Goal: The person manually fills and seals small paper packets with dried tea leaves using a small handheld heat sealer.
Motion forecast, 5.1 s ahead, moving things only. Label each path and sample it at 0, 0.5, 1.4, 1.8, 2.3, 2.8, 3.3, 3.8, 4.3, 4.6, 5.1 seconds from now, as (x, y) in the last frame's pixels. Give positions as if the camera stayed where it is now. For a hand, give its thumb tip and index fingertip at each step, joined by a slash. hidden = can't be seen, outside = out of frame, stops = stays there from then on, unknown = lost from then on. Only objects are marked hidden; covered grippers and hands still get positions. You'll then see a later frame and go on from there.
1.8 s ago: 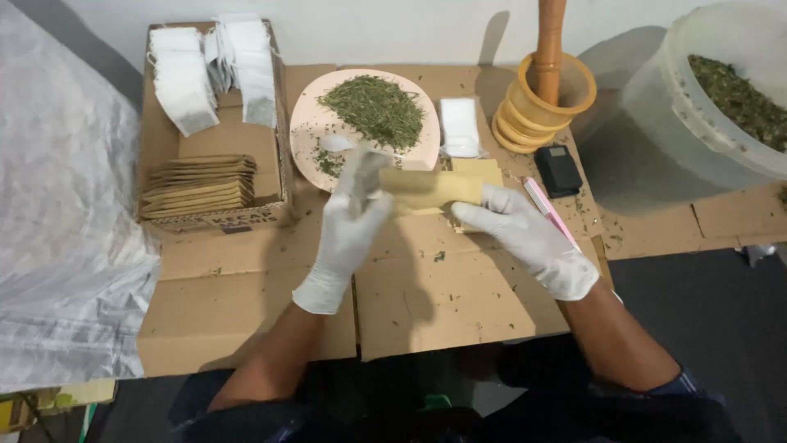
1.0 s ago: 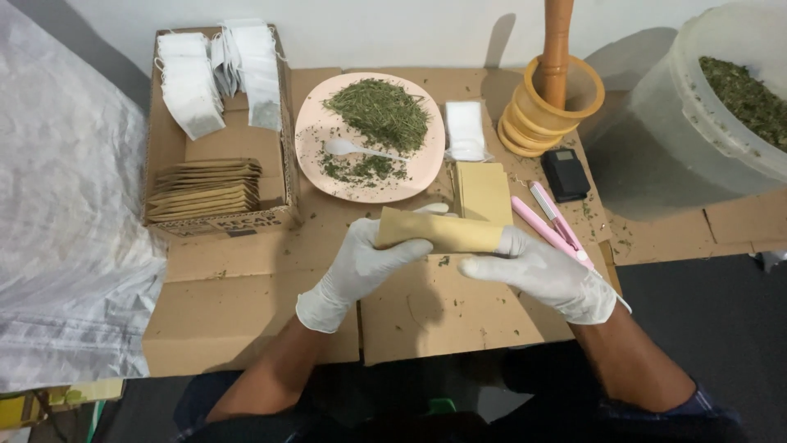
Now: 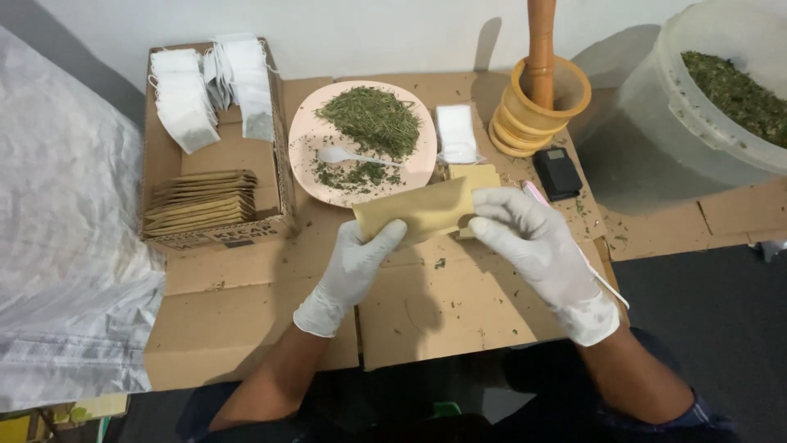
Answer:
brown paper packet: (414, 210) (418, 216) (435, 249) (427, 269) (432, 264) (438, 274) (451, 252) (405, 219) (421, 227) (441, 241) (449, 253)
pink handheld heat sealer: (541, 203) (541, 203) (541, 203) (541, 203) (541, 203) (541, 203) (541, 203) (579, 214) (601, 204) (605, 221) (542, 221)
left hand: (408, 217)/(417, 222) (417, 221)/(427, 219) (419, 249)/(426, 225) (431, 241)/(436, 232) (422, 229)/(426, 218) (426, 239)/(429, 230) (443, 245)/(449, 224) (404, 236)/(403, 211) (420, 242)/(416, 220) (434, 256)/(439, 235) (443, 263)/(449, 249)
right hand: (465, 228)/(461, 198) (446, 198)/(449, 199) (457, 241)/(473, 241) (438, 233)/(439, 233) (450, 237)/(443, 229) (454, 241)/(444, 229) (471, 220)/(466, 223) (536, 234)/(561, 201) (567, 224)/(582, 205) (526, 247)/(518, 201) (489, 260)/(487, 221)

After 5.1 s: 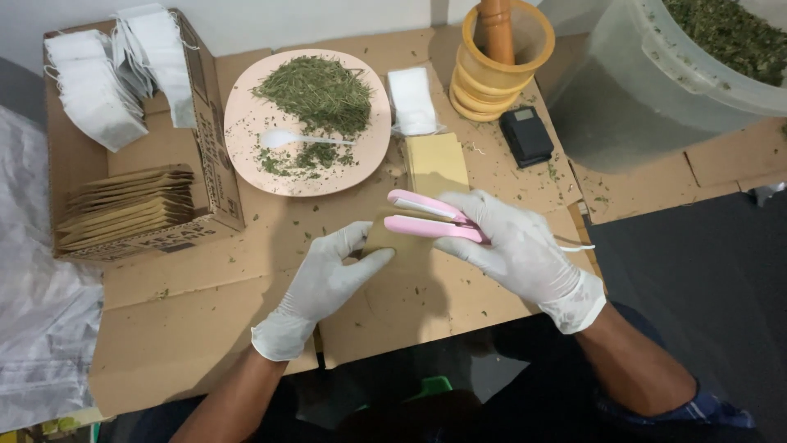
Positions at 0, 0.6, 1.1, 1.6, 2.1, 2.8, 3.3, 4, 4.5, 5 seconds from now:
brown paper packet: (398, 240) (402, 248) (400, 260) (395, 268) stops
pink handheld heat sealer: (440, 219) (437, 223) (425, 240) (418, 250) (419, 251) (416, 250) (417, 252) stops
left hand: (392, 253)/(398, 236) (392, 257)/(398, 243) (404, 264)/(399, 198) (396, 266)/(401, 230) (397, 266)/(398, 233) (395, 265)/(396, 233) (396, 267)/(397, 233) (399, 262)/(399, 233) (398, 257)/(398, 232) (398, 254)/(399, 230)
right hand: (442, 244)/(437, 202) (442, 243)/(433, 208) (431, 254)/(423, 223) (428, 264)/(416, 232) (428, 262)/(413, 226) (427, 261)/(412, 229) (429, 264)/(414, 232) stops

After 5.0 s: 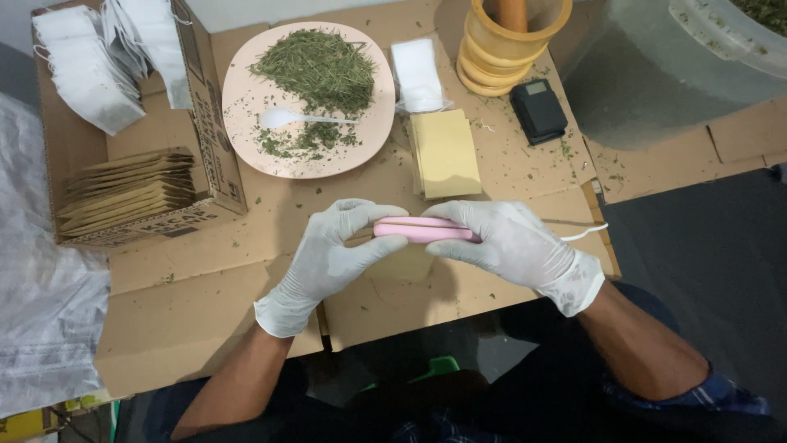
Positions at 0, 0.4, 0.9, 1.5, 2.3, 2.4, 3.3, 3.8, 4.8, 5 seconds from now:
brown paper packet: (401, 252) (403, 249) (403, 249) (404, 245) (413, 221) (413, 222) (415, 221) (420, 217) (424, 209) (420, 209)
pink handheld heat sealer: (428, 230) (430, 227) (431, 228) (432, 225) (447, 194) (447, 191) (450, 185) stops
left hand: (404, 236)/(404, 212) (409, 235)/(410, 209) (409, 234)/(409, 208) (410, 232)/(411, 202) (389, 203)/(412, 194) (389, 203)/(414, 194) (391, 207)/(415, 187) (393, 210)/(418, 193) (395, 207)/(422, 194) (383, 213)/(405, 202)
right hand: (432, 248)/(425, 215) (435, 245)/(430, 216) (437, 243)/(431, 217) (440, 241)/(431, 215) (448, 210)/(446, 185) (448, 208)/(447, 180) (451, 203)/(453, 173) (457, 202)/(461, 189) (462, 200)/(457, 170) (462, 201)/(457, 169)

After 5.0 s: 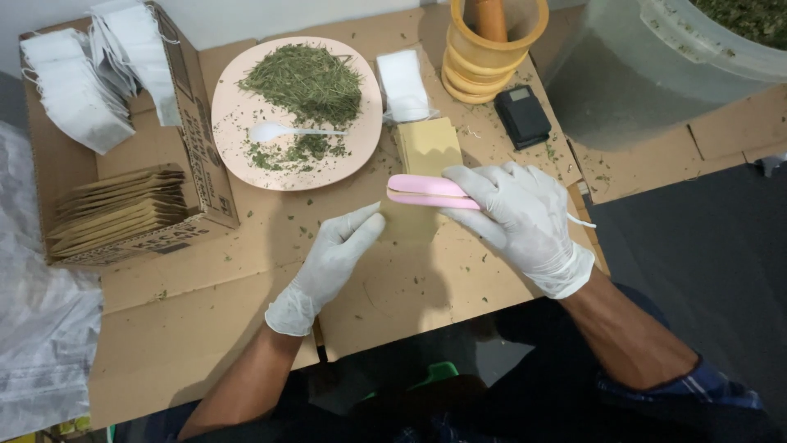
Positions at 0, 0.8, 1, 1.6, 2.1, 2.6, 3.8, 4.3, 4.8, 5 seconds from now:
brown paper packet: (409, 217) (409, 215) (408, 214) (409, 220) (407, 221) (407, 220) (390, 194) (158, 127) (114, 136) (141, 141)
pink handheld heat sealer: (440, 193) (444, 194) (444, 192) (445, 191) (442, 192) (442, 190) (511, 173) (503, 181) stops
left hand: (373, 222)/(395, 210) (371, 222)/(381, 200) (375, 220)/(384, 198) (381, 219)/(394, 196) (382, 216)/(396, 196) (379, 214)/(395, 197) (365, 200)/(371, 178) (107, 151)/(99, 107) (75, 138)/(96, 174) (114, 142)/(107, 177)
right hand: (450, 208)/(443, 176) (450, 209)/(444, 184) (447, 208)/(442, 182) (444, 209)/(442, 180) (442, 210)/(439, 181) (438, 211)/(437, 178) (494, 194)/(522, 154) (490, 197)/(510, 156) stops

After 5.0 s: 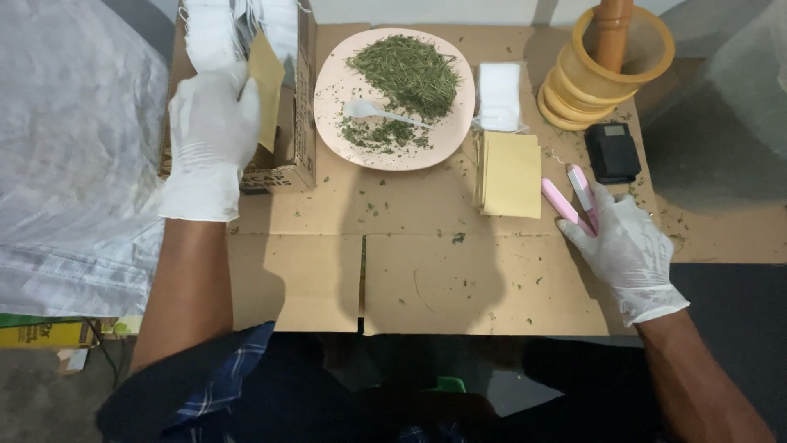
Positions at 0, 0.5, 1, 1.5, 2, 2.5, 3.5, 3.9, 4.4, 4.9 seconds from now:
brown paper packet: (266, 90) (286, 96) (292, 112) (293, 120) (294, 127) stops
pink handheld heat sealer: (578, 209) (578, 210) (578, 210) (589, 224) stops
white filled tea bag: hidden hidden hidden hidden hidden hidden (220, 64) (218, 62) (217, 55) (305, 111)
left hand: (245, 85)/(232, 113) (276, 107)/(272, 102) (286, 121)/(278, 129) (276, 81)/(293, 66) (412, 203)/(412, 198) (409, 199)/(409, 194) (213, 67)/(178, 50) (208, 55)/(182, 50) (205, 51)/(192, 48) (306, 111)/(299, 62)
right hand: (562, 224)/(593, 187) (565, 226)/(593, 184) (565, 224)/(592, 182) (556, 210)/(614, 226) (443, 234)/(439, 227) (414, 218)/(420, 217) (414, 212)/(415, 213) (414, 211)/(414, 212) (415, 210)/(412, 207) (441, 175)/(438, 161)

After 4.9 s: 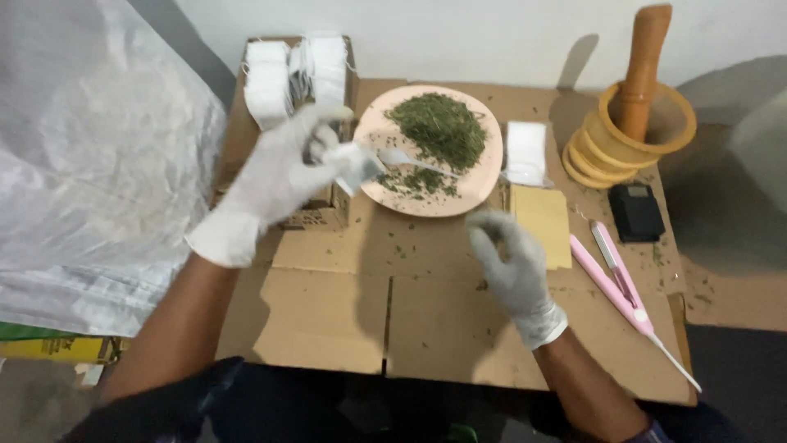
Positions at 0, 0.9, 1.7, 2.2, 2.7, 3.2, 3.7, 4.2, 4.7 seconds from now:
white filled tea bag: (354, 166) (424, 246) (424, 234) (424, 242) (424, 241) (429, 238) (433, 240) (453, 274) (452, 252)
left hand: (356, 167)/(353, 124) (425, 247)/(422, 237) (423, 239)/(420, 229) (419, 242)/(416, 234) (426, 243)/(418, 231) (416, 234)/(416, 228) (431, 253)/(430, 238) (455, 264)/(455, 261) (448, 257)/(436, 247)
right hand: (473, 228)/(471, 215) (458, 236)/(445, 233) (460, 245)/(467, 211) (467, 244)/(470, 195) (453, 272)/(443, 207) (479, 250)/(481, 191) (451, 241)/(441, 237) (448, 270)/(432, 277) (464, 258)/(465, 241)

